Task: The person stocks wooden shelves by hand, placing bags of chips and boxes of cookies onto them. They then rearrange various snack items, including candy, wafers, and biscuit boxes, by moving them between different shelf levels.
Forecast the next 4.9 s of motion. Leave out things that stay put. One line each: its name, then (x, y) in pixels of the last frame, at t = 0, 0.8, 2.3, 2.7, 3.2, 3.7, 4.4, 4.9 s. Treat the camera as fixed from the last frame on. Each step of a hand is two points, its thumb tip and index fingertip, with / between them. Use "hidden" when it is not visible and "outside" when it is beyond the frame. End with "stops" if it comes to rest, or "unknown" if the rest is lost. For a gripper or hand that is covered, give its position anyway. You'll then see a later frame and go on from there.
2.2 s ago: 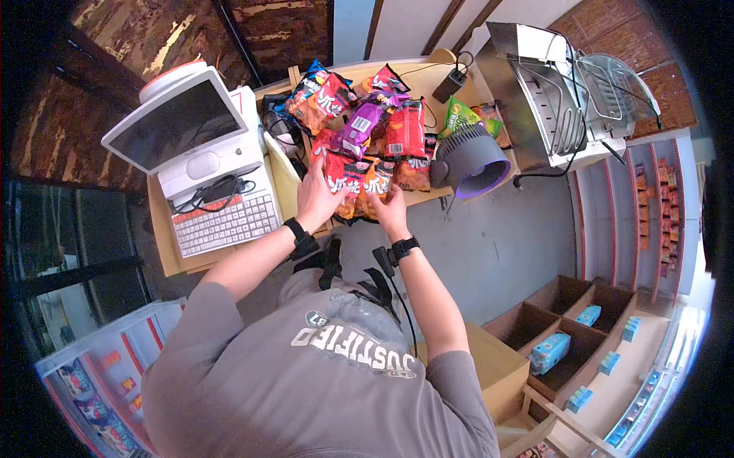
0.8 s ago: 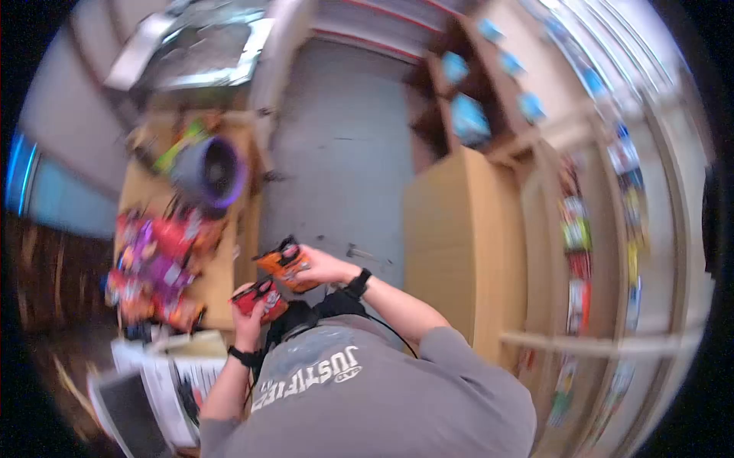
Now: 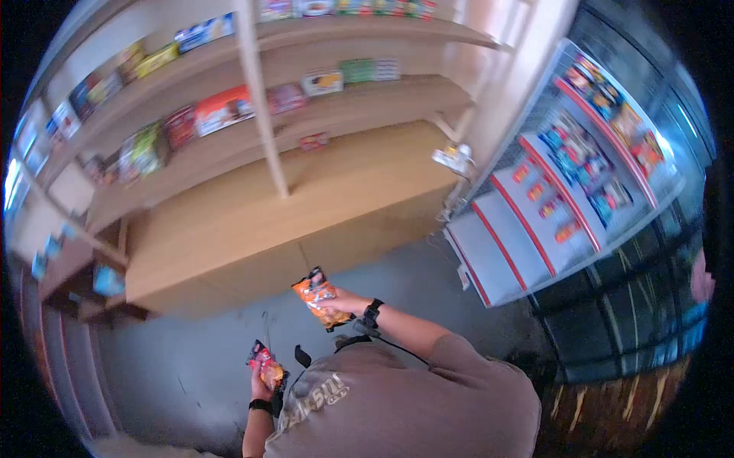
red chip bag: (266, 365) (287, 325) (294, 325) (286, 324) (256, 327) (260, 321) (307, 259) (261, 266)
orange chip bag: (322, 299) (325, 329) (329, 332) (322, 330) (298, 328) (296, 322) (367, 255) (372, 222)
left hand: (257, 361)/(271, 361) (292, 334)/(291, 316) (302, 338)/(299, 316) (294, 336)/(291, 313) (268, 340)/(264, 316) (272, 332)/(266, 312) (309, 265)/(299, 253) (267, 271)/(251, 267)
right hand: (317, 304)/(313, 297) (320, 330)/(319, 320) (327, 333)/(324, 319) (320, 330)/(315, 321) (293, 329)/(290, 321) (290, 323)/(287, 316) (369, 255)/(363, 250) (369, 216)/(362, 218)

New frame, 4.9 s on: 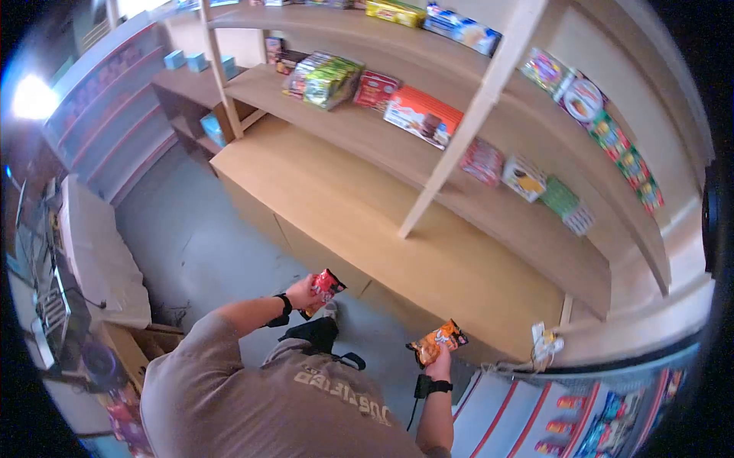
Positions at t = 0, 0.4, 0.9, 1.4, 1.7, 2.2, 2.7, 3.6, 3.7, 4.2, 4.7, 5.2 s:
red chip bag: (322, 290) (357, 261) (387, 256) (397, 256) stops
orange chip bag: (437, 342) (439, 293) (438, 272) (442, 277) stops
pink wafer multipack: (483, 161) (483, 161) (483, 161) (483, 161) (483, 160) (481, 172) (487, 189) stops
stack of white and yellow biscuit boxes: (524, 179) (524, 179) (524, 179) (524, 179) (524, 179) (524, 179) (524, 179) (524, 180) (523, 181) (533, 182) (582, 234) (683, 225)
left hand: (324, 296)/(317, 276) (355, 268)/(352, 252) (384, 260)/(387, 250) (393, 258)/(391, 247) (387, 256)/(385, 240) (385, 248)/(386, 230) (465, 211)/(478, 183) (480, 203)/(478, 179) (482, 202)/(479, 178) (483, 204)/(480, 182) (488, 212)/(491, 188) (509, 242)/(514, 221)
right hand: (440, 340)/(435, 333) (438, 287)/(437, 284) (429, 272)/(435, 276) (502, 203)/(502, 199) (493, 171)/(493, 181) (487, 191)/(485, 198) (497, 202)/(500, 209) (520, 186)/(527, 168) (520, 188)/(525, 167) (530, 193)/(537, 174) (574, 256)/(591, 223) (675, 249)/(693, 230)

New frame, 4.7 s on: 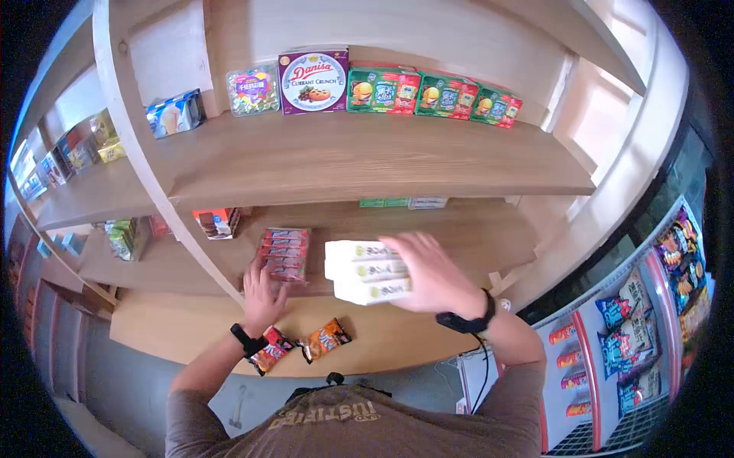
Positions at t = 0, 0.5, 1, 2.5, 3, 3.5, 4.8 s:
stack of white and yellow biscuit boxes: (369, 271) (562, 136) (560, 122) (554, 126) stops
green and red SpongeBob box: (495, 108) (495, 108) (495, 108) (501, 75) (387, 110) (388, 108) (382, 113)
red and green snack box: hidden hidden (497, 91) (479, 48) (381, 79) stops
left hand: (285, 285)/(271, 262) (312, 312)/(302, 288) (368, 326)/(362, 311) (365, 331)/(360, 316) (337, 336)/(331, 322) (346, 338)/(340, 323) (379, 111)/(388, 76)
right hand: (392, 290)/(387, 238) (567, 168)/(585, 111) (558, 129)/(559, 102) (507, 87)/(506, 49) (398, 114)/(388, 66) (453, 89)/(441, 58) (416, 81)/(408, 75)

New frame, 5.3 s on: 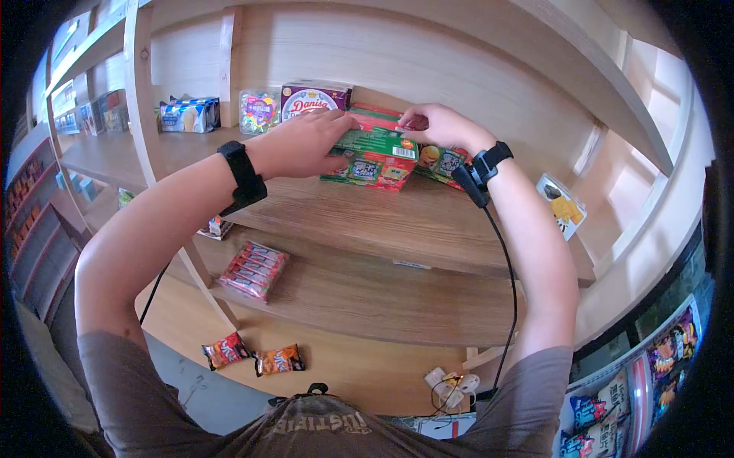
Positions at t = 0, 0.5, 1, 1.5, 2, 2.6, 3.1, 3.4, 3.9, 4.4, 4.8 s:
green and red SpongeBob box: (369, 160) (335, 143) (316, 103) (307, 92) (306, 91) (288, 68) (300, 85) (308, 105) (302, 73) (298, 95) (311, 108)
red and green snack box: (376, 123) (395, 139) (367, 147) (363, 146) (358, 146) (378, 107) (378, 135) (378, 139) (378, 139) (378, 139) hidden
green and red SpongeBob box: (356, 121) (356, 121) (356, 121) (356, 121) (356, 121) (356, 121) (356, 121) (356, 121) (356, 121) (356, 121) (354, 204)
red and green snack box: hidden hidden hidden hidden hidden hidden hidden (449, 148) (434, 103) (374, 142) (378, 145)
left hand: (342, 160)/(357, 124) (300, 144)/(304, 114) (283, 106)/(279, 84) (274, 97)/(269, 76) (271, 97)/(267, 74) (258, 79)/(249, 55) (271, 94)/(267, 69) (275, 115)/(274, 87) (275, 88)/(267, 69) (270, 107)/(265, 84) (277, 120)/(276, 86)
right hand: (400, 138)/(399, 126) (392, 158)/(399, 136) (390, 163)/(391, 125) (389, 167)/(392, 131) (384, 169)/(379, 135) (427, 128)/(423, 109) (398, 140)/(402, 108) (468, 166)/(469, 141) (457, 122)/(459, 95) (399, 147)/(404, 110) (375, 244)/(355, 172)

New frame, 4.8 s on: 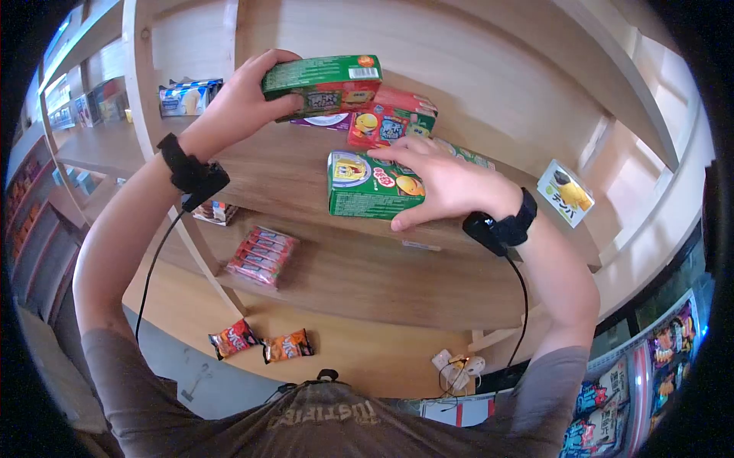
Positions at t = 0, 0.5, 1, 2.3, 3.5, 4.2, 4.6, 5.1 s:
green and red SpongeBob box: (322, 87) (306, 135) (310, 128) (323, 146) (490, 202) (489, 164) (475, 153) (458, 145)
green and red SpongeBob box: (378, 185) (435, 200) (435, 200) (448, 203) (493, 153) (483, 136) (477, 127) (460, 120)
green and red SpongeBob box: (466, 156) (466, 156) (478, 158) (479, 145) (479, 145) (481, 128) (482, 120) (463, 113)
left hand: (295, 98)/(293, 63) (281, 140)/(285, 101) (281, 122)/(286, 94) (293, 131)/(301, 111) (463, 197)/(464, 156) (468, 151)/(463, 123) (408, 161)/(391, 149) (397, 156)/(385, 142)
right hand: (399, 227)/(378, 153) (478, 199)/(472, 154) (500, 160)/(491, 164) (471, 239)/(458, 179) (508, 176)/(502, 141) (501, 170)/(498, 131) (489, 167)/(492, 124) (473, 159)/(484, 115)

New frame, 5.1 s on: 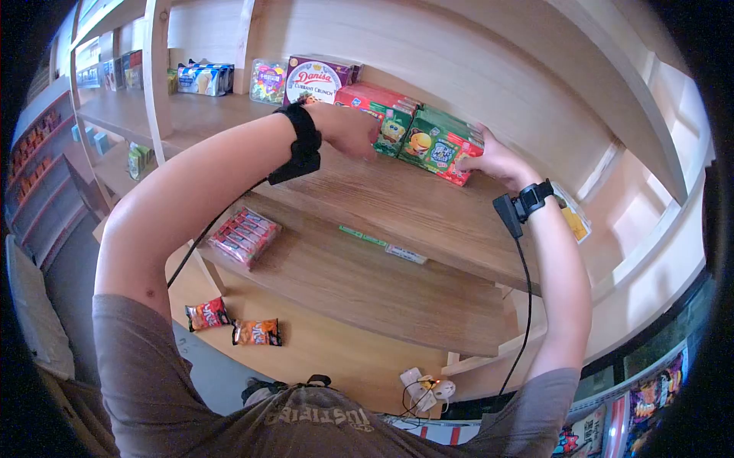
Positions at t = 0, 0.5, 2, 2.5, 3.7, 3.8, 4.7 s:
stack of white and yellow biscuit boxes: (572, 214) (572, 214) (547, 214) (550, 246) (535, 208) (531, 210) (539, 233)
green and red SpongeBob box: (439, 149) (442, 148) (453, 154) stops
left hand: (373, 152)/(366, 138) (354, 118)/(328, 97) (368, 151)/(364, 104) (529, 265)/(543, 207) (486, 260)/(481, 196) (474, 267)/(474, 208) (537, 249)/(552, 185)
right hand: (455, 166)/(478, 125) (455, 161)/(482, 128) (556, 228)/(566, 193) (552, 276)/(554, 211) (547, 232)/(549, 176) (542, 234)/(542, 180) (555, 259)/(568, 185)

